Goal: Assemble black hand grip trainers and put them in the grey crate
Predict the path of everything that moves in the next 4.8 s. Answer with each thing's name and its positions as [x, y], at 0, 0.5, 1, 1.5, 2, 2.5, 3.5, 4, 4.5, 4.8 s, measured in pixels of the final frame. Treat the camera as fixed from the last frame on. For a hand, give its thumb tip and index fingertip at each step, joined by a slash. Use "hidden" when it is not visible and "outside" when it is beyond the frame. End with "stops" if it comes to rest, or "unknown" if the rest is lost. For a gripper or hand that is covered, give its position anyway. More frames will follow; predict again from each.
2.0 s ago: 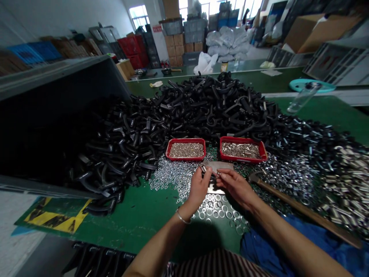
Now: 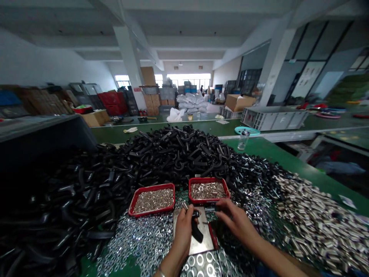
black grip handle with metal fitting: hidden [187, 232] [195, 227] [191, 236] [191, 235] [192, 229] stops
wooden-handled hammer: [266, 250] [266, 250] [266, 250] [266, 250] [266, 250] [266, 250] [265, 247] [268, 246] [266, 244] [264, 237]
red-handled screwdriver: [213, 235] [210, 220] [210, 225] [210, 240] [209, 257] [211, 250] [214, 238] stops
right hand: [219, 214]/[217, 208] [206, 223]/[207, 218] [201, 224]/[204, 228] [195, 236]/[199, 245] [198, 234]/[201, 259] [196, 233]/[199, 243] [240, 236]/[235, 235] [249, 239]/[246, 234] [246, 237]/[247, 235] [250, 233]/[252, 230]

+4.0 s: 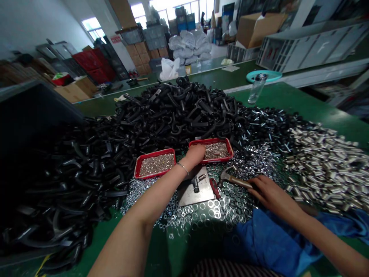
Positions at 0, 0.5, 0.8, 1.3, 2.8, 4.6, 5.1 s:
black grip handle with metal fitting: [195, 184] [195, 184] [195, 184] [195, 184] [201, 196] [202, 196] [201, 203]
wooden-handled hammer: [268, 194] [266, 194] [266, 188] [241, 187] [243, 192] stops
left hand: [201, 151]/[203, 151] [202, 151]/[204, 152] [194, 152]/[196, 151] [196, 173]/[191, 177] [159, 135]/[160, 128] unknown
right hand: [250, 189]/[248, 186] [247, 188]/[248, 186] [251, 185]/[255, 182] [225, 183]/[223, 175] [206, 176]/[201, 181] [198, 178]/[203, 183] [196, 185]/[197, 186]

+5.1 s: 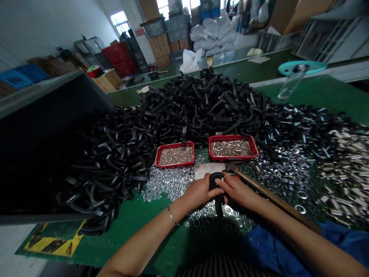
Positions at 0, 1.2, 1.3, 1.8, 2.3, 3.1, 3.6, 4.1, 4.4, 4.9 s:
black grip handle with metal fitting: [220, 199] [214, 189] [214, 189] [213, 189] [213, 190] [215, 190] [214, 190] [216, 190] [215, 191] [204, 172]
black hooked grip handle: [214, 180] [207, 178] [207, 178] [211, 173] [211, 174] [210, 175] [209, 176] [211, 175] [211, 176] [216, 181]
wooden-handled hammer: [273, 197] [273, 197] [273, 197] [273, 197] [273, 197] [270, 194] [269, 193] [267, 187] [269, 188] [286, 186]
left hand: [222, 191]/[212, 179] [215, 150]/[216, 150] [207, 157]/[209, 156] [209, 177]/[208, 180] [213, 177]/[213, 180] [212, 192]/[213, 180] [209, 192]/[213, 180] [209, 193]/[213, 180] [210, 193]/[213, 180] [204, 178]/[200, 165]
right hand: [217, 180]/[216, 182] [230, 145]/[228, 146] [229, 146]/[228, 146] [230, 146]/[227, 145] [218, 167]/[221, 170] [220, 172]/[221, 174] [230, 173]/[232, 170] [243, 180]/[247, 177] [246, 182]/[250, 181] [261, 177]/[259, 177]

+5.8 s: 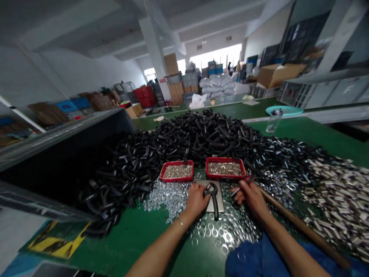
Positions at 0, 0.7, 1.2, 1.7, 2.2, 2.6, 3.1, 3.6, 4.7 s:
black grip handle with metal fitting: [206, 193] [205, 204] [204, 202] [204, 199] [205, 198] [205, 200] [203, 205] stops
red-handled screwdriver: [242, 187] [217, 182] [206, 179] [222, 180] [215, 188] [225, 176] [232, 185] [239, 195] [239, 195]
left hand: [208, 197]/[207, 192] [205, 202]/[204, 191] [205, 203]/[204, 191] [205, 204]/[205, 193] [205, 203]/[204, 191] [205, 202]/[203, 189] [170, 171]/[172, 172] [170, 170]/[172, 170] [206, 195]/[206, 195]
right hand: [241, 183]/[238, 185] [212, 180]/[215, 182] [200, 181]/[206, 181] [213, 179]/[216, 180] [206, 188]/[210, 188] [218, 184]/[222, 187] [186, 175]/[187, 176] [181, 172]/[181, 173] [207, 192]/[208, 194]

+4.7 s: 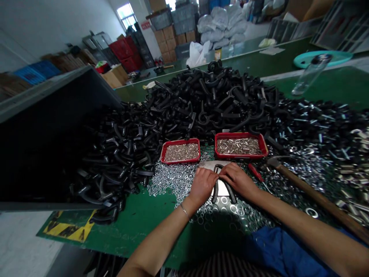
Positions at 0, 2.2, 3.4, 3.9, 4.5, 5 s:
wooden-handled hammer: [316, 196] [323, 202] [270, 201] [269, 199] [265, 200] [266, 199]
left hand: [218, 178]/[218, 177] [212, 177]/[214, 172] [211, 166]/[213, 165] [213, 164]/[214, 166] stops
right hand: [220, 176]/[221, 177] [298, 177]/[298, 188] [248, 186]/[247, 192] [251, 184]/[246, 188] [247, 187]/[243, 191] [248, 185]/[248, 193]

